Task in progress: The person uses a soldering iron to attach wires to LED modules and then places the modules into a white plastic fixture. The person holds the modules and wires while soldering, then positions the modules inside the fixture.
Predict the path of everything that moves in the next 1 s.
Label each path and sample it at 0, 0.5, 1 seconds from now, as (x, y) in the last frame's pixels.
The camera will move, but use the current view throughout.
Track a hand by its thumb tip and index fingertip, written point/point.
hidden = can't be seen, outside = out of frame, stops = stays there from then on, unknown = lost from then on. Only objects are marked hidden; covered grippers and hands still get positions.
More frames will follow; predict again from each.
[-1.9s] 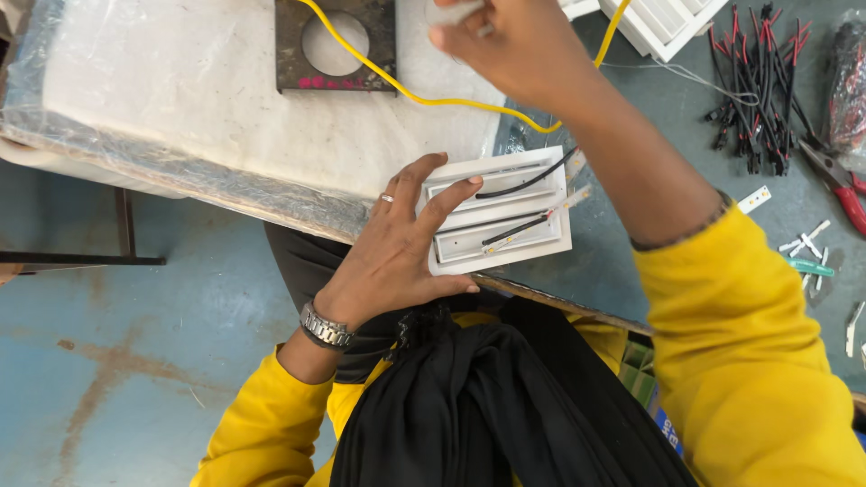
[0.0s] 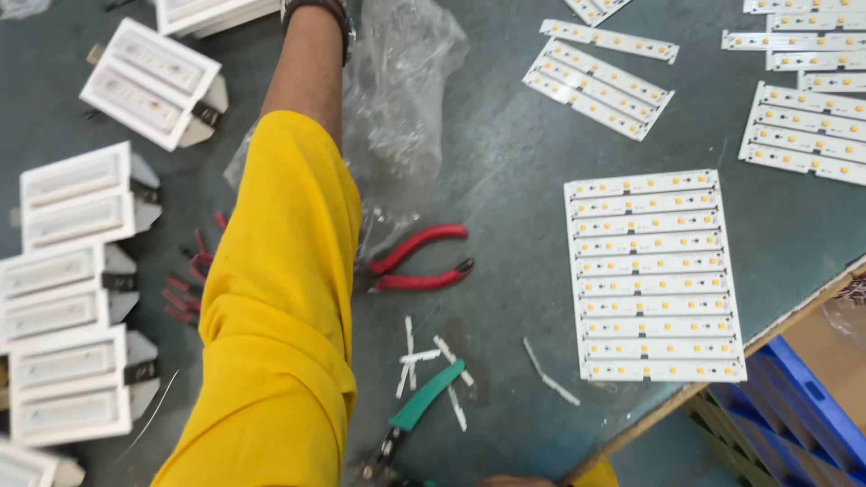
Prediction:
right hand: outside (452, 486)/(435, 475) (483, 469)/(460, 451)

